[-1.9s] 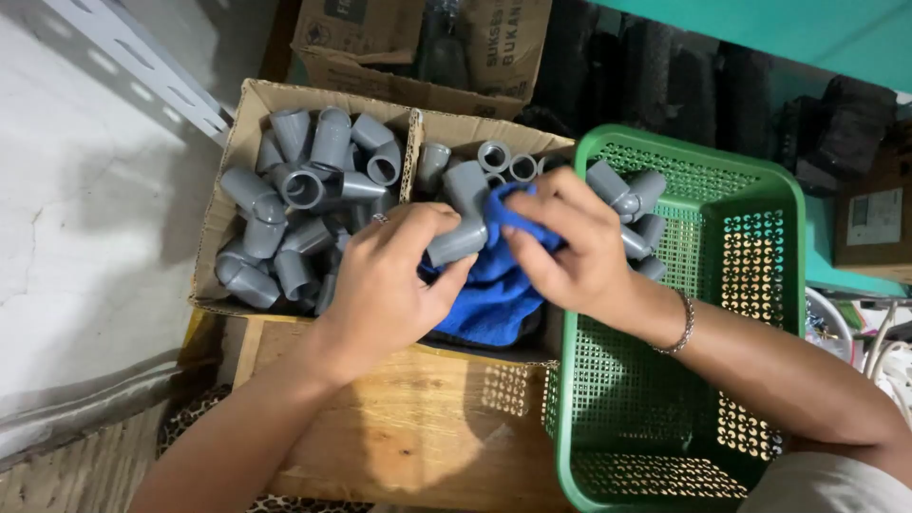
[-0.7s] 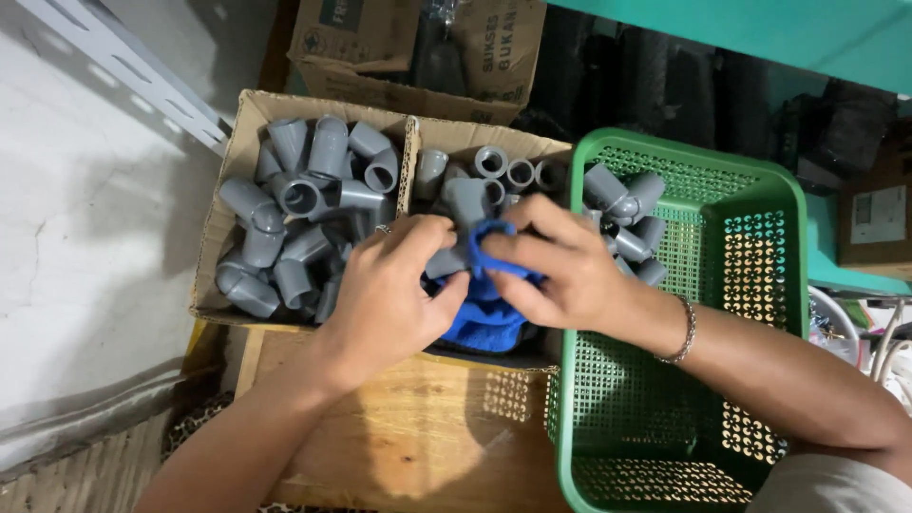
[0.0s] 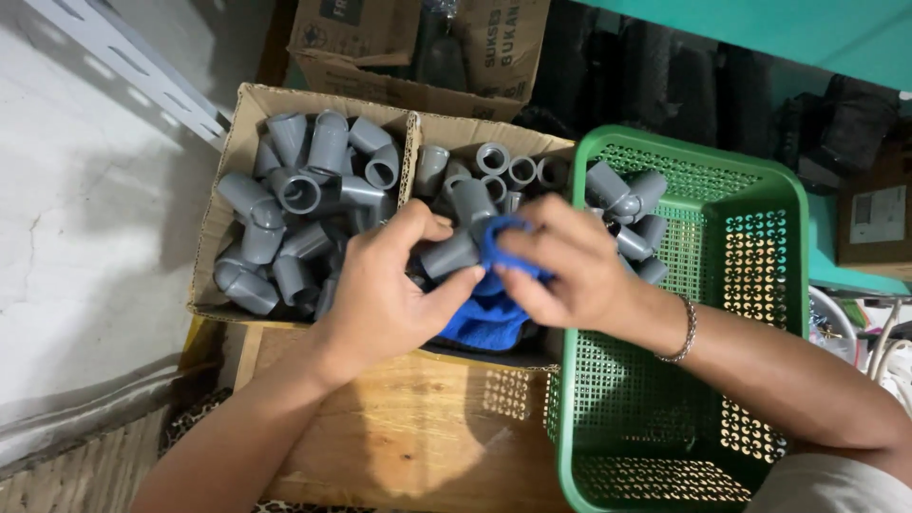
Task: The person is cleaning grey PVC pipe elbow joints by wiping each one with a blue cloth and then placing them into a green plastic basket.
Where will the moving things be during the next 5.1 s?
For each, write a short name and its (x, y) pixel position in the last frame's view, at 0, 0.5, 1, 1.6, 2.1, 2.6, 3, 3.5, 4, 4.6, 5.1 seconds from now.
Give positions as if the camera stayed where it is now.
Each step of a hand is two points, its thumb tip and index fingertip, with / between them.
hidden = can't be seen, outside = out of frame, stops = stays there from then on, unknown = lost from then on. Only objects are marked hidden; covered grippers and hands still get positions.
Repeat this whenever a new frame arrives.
grey PVC elbow joint: (467, 232) (466, 234) (474, 225) (471, 237) (475, 238) (473, 241) (463, 253) (479, 227) (472, 228) (472, 221) (472, 229)
left hand: (480, 269)/(451, 238) (481, 263)/(471, 217) (477, 279)/(464, 194) (487, 271)/(476, 214) (461, 255)/(474, 227) (456, 250)/(464, 240) (459, 248)/(471, 231) (462, 256)/(465, 227) (481, 268)/(468, 200) (476, 267)/(459, 189) (466, 273)/(461, 206)
right hand: (499, 269)/(495, 248) (495, 265)/(493, 253) (500, 260)/(500, 243) (505, 263)/(504, 242) (509, 239)/(506, 222) (501, 228)/(498, 213) (494, 263)/(486, 246) (491, 279)/(478, 268) (502, 247)/(505, 233) (500, 259)/(500, 242) (503, 265)/(500, 240)

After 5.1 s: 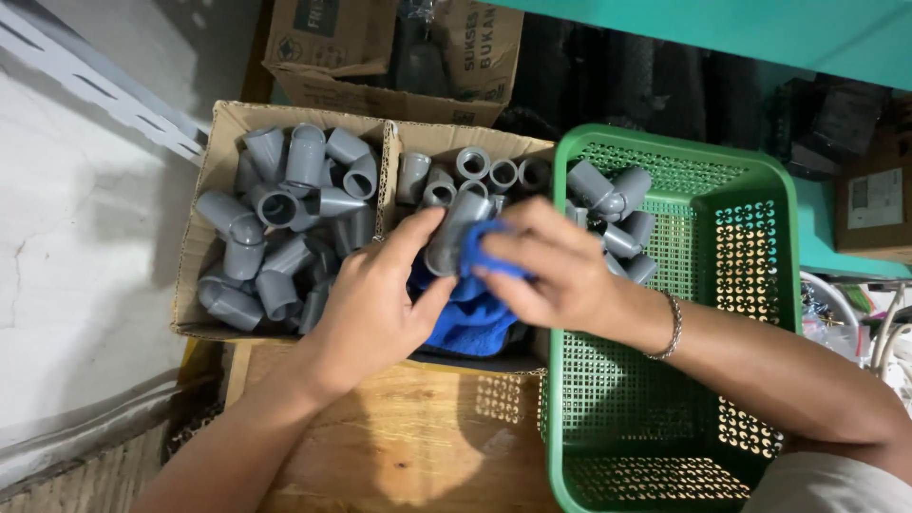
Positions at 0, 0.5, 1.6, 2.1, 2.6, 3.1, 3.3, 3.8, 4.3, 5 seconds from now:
grey PVC elbow joint: (455, 235) (456, 237) (451, 235) (448, 232) (449, 229) (458, 240) (457, 236) (463, 248) (459, 246) (444, 261)
left hand: (451, 279)/(442, 213) (436, 275)/(449, 214) (456, 271)/(459, 217) (454, 270)/(451, 211) (454, 271)/(443, 212) (468, 295)/(445, 188) (465, 286)/(442, 181) (451, 284)/(459, 204) (440, 274)/(456, 206) (457, 280)/(458, 226)
right hand: (483, 270)/(480, 245) (473, 271)/(475, 248) (482, 261)/(482, 235) (480, 259)/(485, 237) (479, 257)/(485, 239) (492, 239)/(506, 221) (491, 231)/(505, 213) (496, 243)/(500, 222) (487, 255)/(487, 231) (468, 281)/(464, 270)

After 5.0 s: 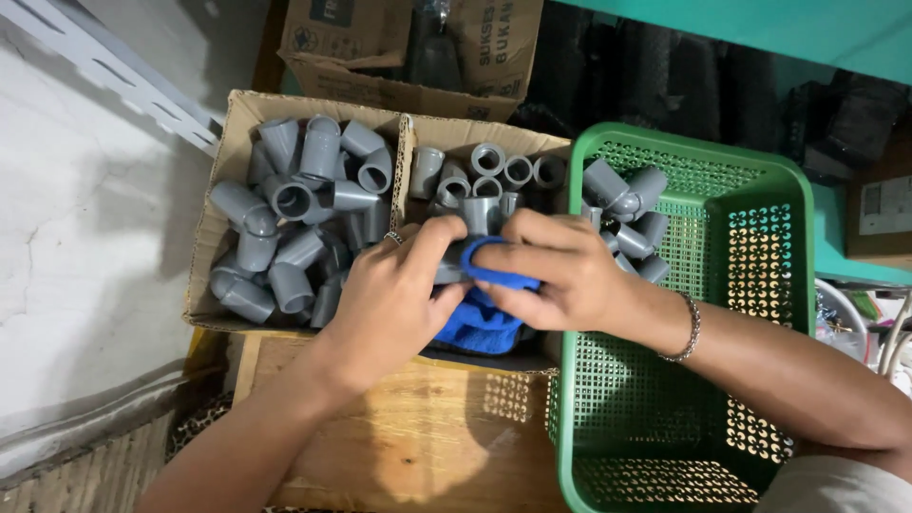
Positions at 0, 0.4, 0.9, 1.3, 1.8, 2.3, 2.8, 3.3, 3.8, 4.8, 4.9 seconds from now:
grey PVC elbow joint: (456, 256) (458, 250) (458, 244) (460, 237) (451, 238) (458, 254) (464, 255) (469, 243) (469, 239) (472, 249) (470, 249)
blue cloth: (482, 305) (488, 295) (490, 293) (483, 304) (489, 295) (496, 298) (493, 294) (492, 289) (487, 296) (495, 289) (488, 298)
left hand: (468, 276)/(471, 222) (485, 270)/(468, 236) (472, 258)/(474, 219) (466, 265)/(478, 225) (472, 253)/(476, 212) (496, 289)/(461, 227) (477, 265)/(470, 221) (471, 253)/(475, 208) (462, 247)/(476, 204) (472, 261)/(478, 214) (460, 255)/(481, 213)
right hand: (482, 277)/(477, 266) (488, 247)/(478, 230) (494, 249)/(485, 233) (489, 289)/(480, 279) (492, 261)/(490, 248) (527, 271)/(526, 244) (510, 264)/(497, 239) (508, 248)/(509, 232) (504, 275)/(504, 256) (505, 245)/(503, 225) (502, 276)/(493, 254)

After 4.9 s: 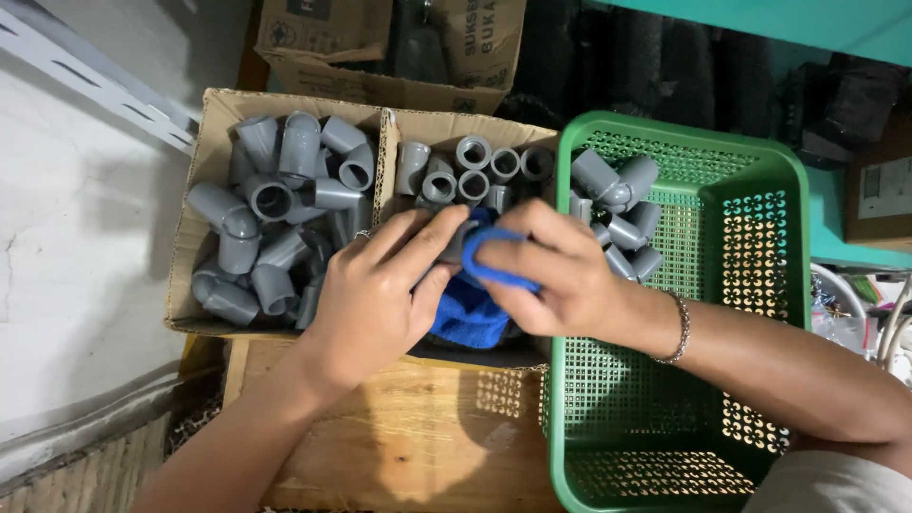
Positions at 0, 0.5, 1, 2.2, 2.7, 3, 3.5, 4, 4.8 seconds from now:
left hand: (444, 253)/(464, 210) (458, 262)/(465, 212) (464, 267)/(468, 219) (451, 258)/(448, 205) (452, 256)/(446, 201) (454, 255)/(445, 201) (455, 259)/(446, 202) (452, 254)/(445, 201) (455, 261)/(453, 207)
right hand: (486, 273)/(477, 252) (490, 265)/(482, 241) (489, 246)/(483, 223) (489, 279)/(486, 259) (492, 266)/(499, 248) (493, 251)/(504, 236) (491, 255)/(499, 242) (489, 273)/(496, 250) (490, 267)/(491, 245)

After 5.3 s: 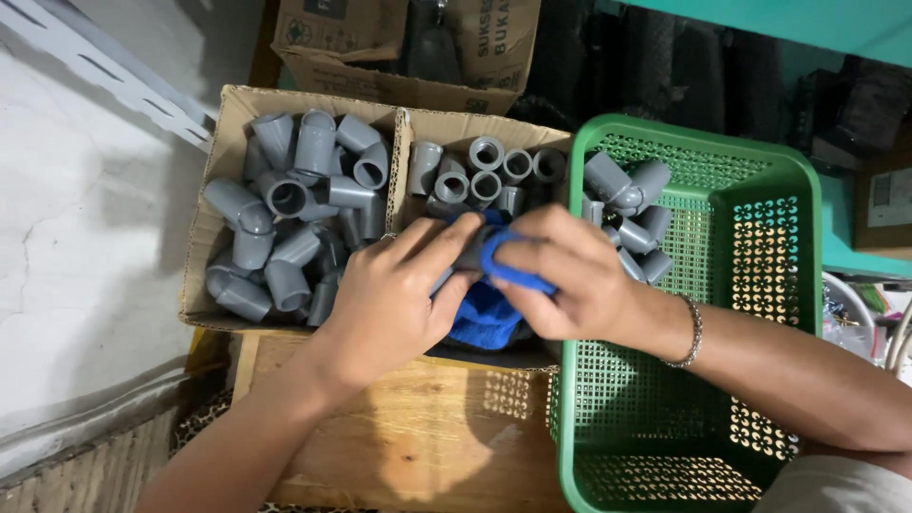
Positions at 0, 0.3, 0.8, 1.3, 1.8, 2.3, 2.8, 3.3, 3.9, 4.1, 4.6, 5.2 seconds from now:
left hand: (468, 270)/(476, 216) (467, 270)/(473, 215) (471, 268)/(460, 218) (468, 255)/(452, 230) (489, 275)/(458, 229) (484, 276)/(473, 215) (467, 269)/(463, 207) (466, 266)/(462, 208) (474, 274)/(481, 221) (483, 278)/(487, 236) (482, 277)/(485, 228) (465, 273)/(476, 220)
right hand: (501, 279)/(497, 252) (498, 273)/(494, 256) (509, 236)/(507, 213) (512, 246)/(509, 224) (504, 249)/(507, 223) (506, 256)/(509, 230) (500, 294)/(492, 270) (494, 287)/(491, 261) (497, 279)/(492, 252) (496, 259)/(494, 234) (497, 270)/(495, 248) (497, 293)/(488, 269)

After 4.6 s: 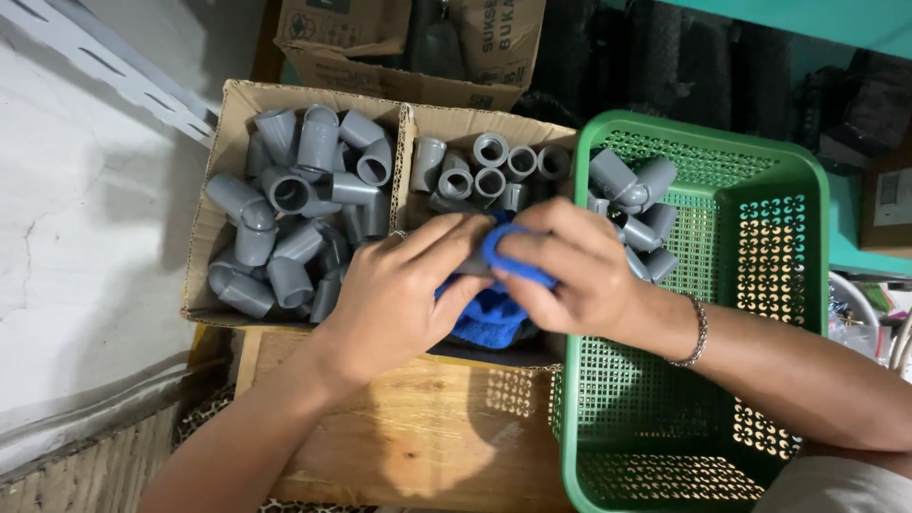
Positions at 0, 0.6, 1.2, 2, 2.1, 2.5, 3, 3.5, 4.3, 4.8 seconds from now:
left hand: (486, 274)/(490, 225) (470, 270)/(480, 216) (477, 266)/(484, 215) (494, 280)/(487, 236) (482, 274)/(487, 227) (484, 262)/(477, 213) (468, 263)/(480, 216) (490, 280)/(491, 232) (478, 268)/(481, 219) (495, 283)/(488, 239)
right hand: (502, 268)/(500, 245) (502, 291)/(492, 266) (503, 284)/(502, 256) (507, 244)/(509, 223) (502, 274)/(500, 246) (504, 249)/(506, 228) (494, 282)/(496, 257) (501, 261)/(501, 235) (505, 288)/(497, 266) (508, 248)/(507, 223)

